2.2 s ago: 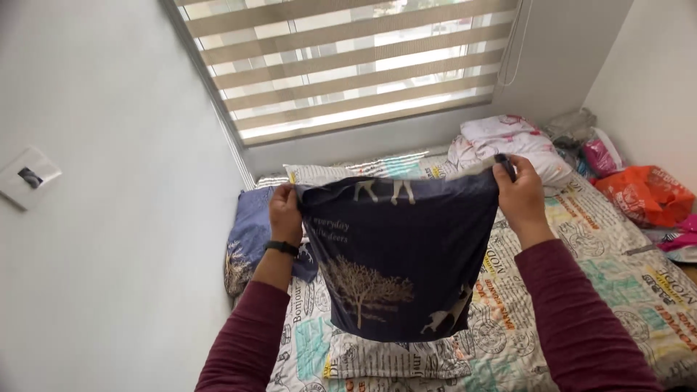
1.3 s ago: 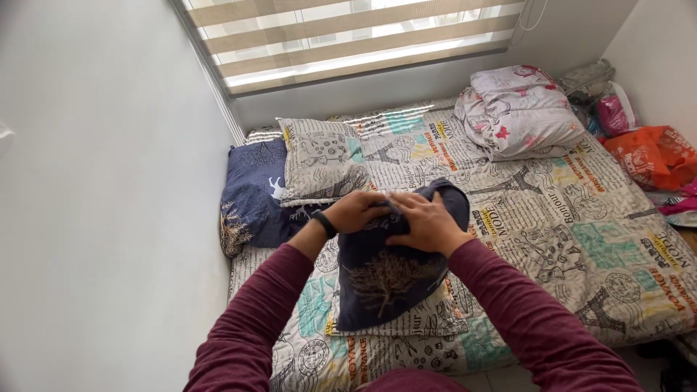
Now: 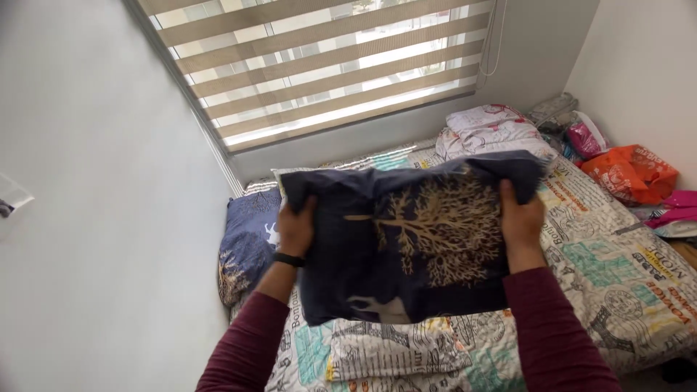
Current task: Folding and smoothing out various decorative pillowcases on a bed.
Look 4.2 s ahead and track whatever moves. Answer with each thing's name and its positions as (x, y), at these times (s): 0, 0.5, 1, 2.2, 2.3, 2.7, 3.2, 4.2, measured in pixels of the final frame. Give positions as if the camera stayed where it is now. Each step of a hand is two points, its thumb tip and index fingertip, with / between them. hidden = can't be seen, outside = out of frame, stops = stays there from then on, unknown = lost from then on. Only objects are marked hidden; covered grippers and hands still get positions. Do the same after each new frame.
navy pillow with tree and deer print: (405, 240) (415, 224) (422, 214) (400, 235) (403, 237) (413, 222) (372, 254) (294, 254)
left hand: (314, 198)/(310, 194) (309, 184)/(305, 174) (374, 212)/(336, 149) (347, 200)/(340, 193) (328, 196)/(328, 189) (342, 225)/(343, 221) (302, 261)/(298, 263) unknown
right hand: (492, 183)/(494, 181) (523, 192)/(524, 197) (465, 184)/(471, 175) (455, 186)/(457, 172) (462, 183)/(462, 170) (497, 163)/(487, 157) (434, 211)/(438, 205) (275, 225)/(280, 216)

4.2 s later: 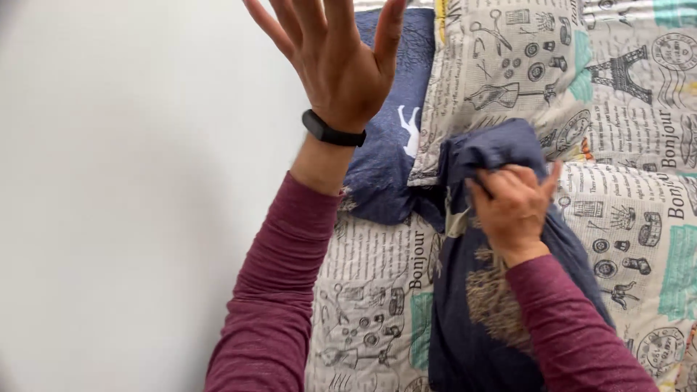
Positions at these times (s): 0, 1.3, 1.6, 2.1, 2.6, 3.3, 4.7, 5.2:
navy pillow with tree and deer print: (506, 278) (486, 226) (516, 267) (580, 328) outside outside outside outside
right hand: (473, 181)/(491, 164) (434, 156)/(447, 108) (517, 186)/(544, 184) outside unknown

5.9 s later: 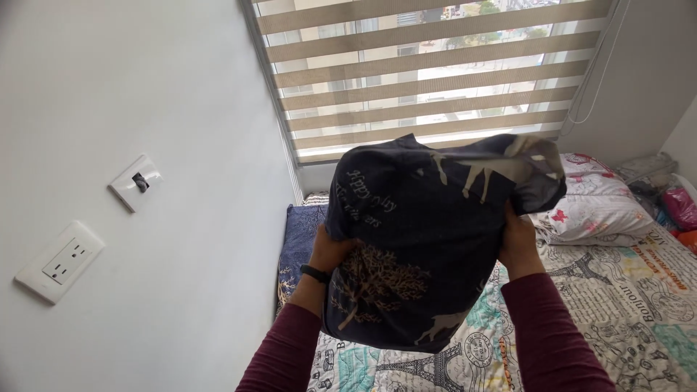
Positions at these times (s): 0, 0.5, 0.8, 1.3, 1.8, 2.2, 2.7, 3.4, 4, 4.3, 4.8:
navy pillow with tree and deer print: (419, 245) (423, 249) (425, 274) (418, 277) (411, 284) (410, 246) (405, 276) (414, 277) (409, 283) (406, 288) (426, 297)
left hand: (359, 235)/(354, 221) (363, 226)/(342, 194) (352, 227)/(353, 214) (337, 214)/(342, 214) (315, 215)/(319, 213) (318, 190)/(323, 189) (316, 221)/(315, 218) (317, 207)/(322, 206) (337, 217)/(339, 216) (345, 215)/(349, 220) (393, 258)/(391, 244)
right hand: (509, 197)/(505, 194) (519, 192)/(509, 198) (498, 207)/(503, 205) (520, 211)/(516, 216) (492, 230)/(497, 226) (514, 193)/(512, 201) (493, 237)/(495, 227) (507, 240)/(516, 235) (468, 272)/(474, 256) (462, 261)/(453, 241) (477, 252)/(464, 249)

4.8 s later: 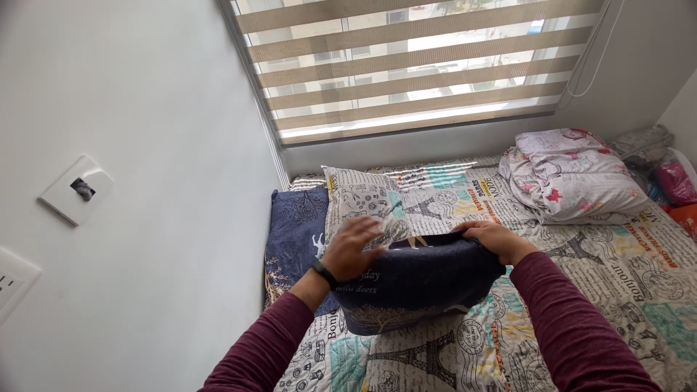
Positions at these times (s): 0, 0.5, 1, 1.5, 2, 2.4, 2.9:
navy pillow with tree and deer print: (412, 283) (410, 284) (404, 278) (313, 352) (258, 318) (277, 309) (277, 309)
Paris print pillow with Eiffel Tower: (423, 340) (423, 340) (423, 340) (423, 340) (423, 340) (423, 340) (402, 274)
left hand: (378, 244)/(375, 230) (378, 273)/(391, 259) (335, 275)/(338, 262) (216, 281)/(218, 285) (210, 241)/(196, 230) (293, 326)/(286, 308) (355, 340)/(341, 328)
right hand: (464, 234)/(450, 231) (457, 255)/(450, 235) (465, 251)/(457, 252) (389, 262)/(377, 267) (331, 248)/(333, 256) (372, 305)/(379, 311) (447, 343)/(459, 344)

